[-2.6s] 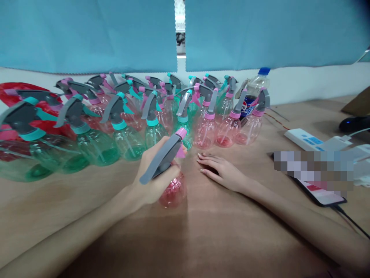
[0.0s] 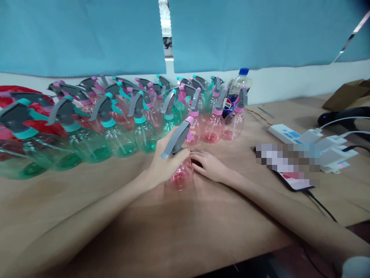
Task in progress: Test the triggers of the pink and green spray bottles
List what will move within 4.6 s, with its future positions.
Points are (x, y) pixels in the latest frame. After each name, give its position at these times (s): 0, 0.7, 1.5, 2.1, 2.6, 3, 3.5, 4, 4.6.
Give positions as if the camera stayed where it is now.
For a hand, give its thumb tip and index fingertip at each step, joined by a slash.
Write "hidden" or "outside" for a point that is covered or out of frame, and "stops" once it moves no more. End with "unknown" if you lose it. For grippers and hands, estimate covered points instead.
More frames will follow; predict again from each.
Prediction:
pink spray bottle: (181, 161) (179, 165) (179, 165) (194, 159) (251, 146) (266, 115) (254, 118) (256, 122) (256, 122)
left hand: (185, 150)/(189, 141) (186, 154)/(184, 152) (186, 153)/(183, 152) (200, 147)/(201, 132) (266, 148)/(253, 116) (228, 151)/(223, 142) (227, 153)/(227, 145) (197, 161)/(199, 156) (64, 190)/(69, 184)
right hand: (189, 164)/(184, 160) (188, 165)/(183, 160) (192, 160)/(187, 155) (199, 186)/(201, 155) unknown

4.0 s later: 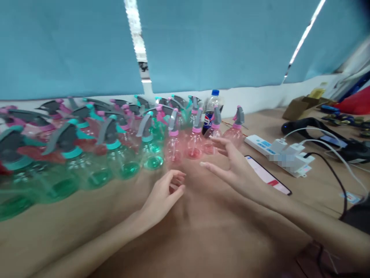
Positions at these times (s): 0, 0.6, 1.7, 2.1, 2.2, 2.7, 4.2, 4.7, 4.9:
green spray bottle: outside outside outside (14, 237) (58, 221) (165, 186) hidden (136, 194) (137, 194)
left hand: (181, 186)/(184, 179) outside/(6, 246) unknown
right hand: (205, 165)/(209, 141) outside outside (55, 273)/(66, 222) (75, 270)/(83, 212) (161, 229)/(160, 182) (164, 196)/(158, 182) stops

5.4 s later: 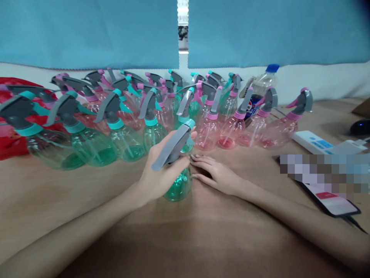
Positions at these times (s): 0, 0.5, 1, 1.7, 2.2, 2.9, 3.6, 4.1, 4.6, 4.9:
green spray bottle: (176, 170) (176, 169) (176, 169) (173, 180) stops
left hand: (189, 155)/(194, 137) (189, 155)/(197, 131) (190, 155)/(198, 134) (184, 165)/(190, 152) (185, 166)/(190, 161) (187, 163)/(188, 155) (186, 163)/(189, 153) (185, 163)/(189, 154) stops

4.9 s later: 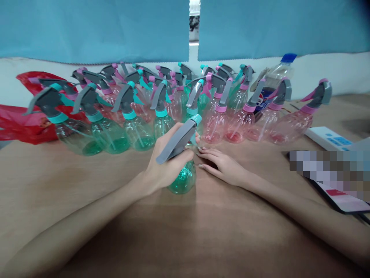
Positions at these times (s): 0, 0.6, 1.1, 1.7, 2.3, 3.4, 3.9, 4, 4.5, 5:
left hand: (190, 152)/(195, 142) (191, 150)/(197, 136) (189, 151)/(198, 128) (192, 151)/(203, 131) (190, 151)/(201, 133) (189, 153)/(201, 141) (187, 151)/(198, 127) (187, 150)/(198, 128) stops

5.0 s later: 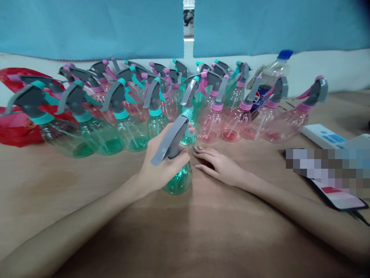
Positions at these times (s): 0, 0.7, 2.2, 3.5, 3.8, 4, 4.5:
green spray bottle: (176, 162) hidden (179, 163) (0, 163) (24, 147) stops
green spray bottle: (55, 129) (55, 129) (55, 129) (55, 129) (58, 139) stops
right hand: (198, 168)/(192, 156) (197, 168)/(192, 156) (214, 183)/(206, 167) (35, 162)/(60, 132) (34, 153)/(67, 125) (20, 146)/(70, 126) (22, 143)/(69, 130)

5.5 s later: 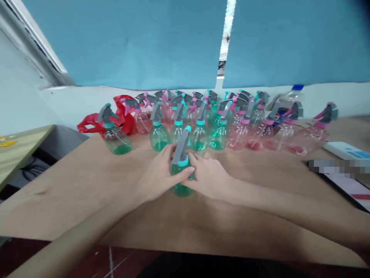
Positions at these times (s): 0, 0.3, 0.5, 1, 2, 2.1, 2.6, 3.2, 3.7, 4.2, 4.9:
green spray bottle: (182, 168) (210, 166) (221, 162) (221, 153) (216, 148) stops
left hand: (191, 167)/(185, 147) (229, 149)/(224, 135) (236, 146)/(236, 135) (229, 144)/(233, 132) (221, 141)/(227, 137) (221, 141)/(226, 139) (221, 142)/(228, 135) (223, 141)/(226, 135) stops
right hand: (179, 177)/(184, 162) (201, 175)/(207, 160) (213, 177)/(217, 160) (230, 165)/(227, 159) (229, 164)/(224, 157) stops

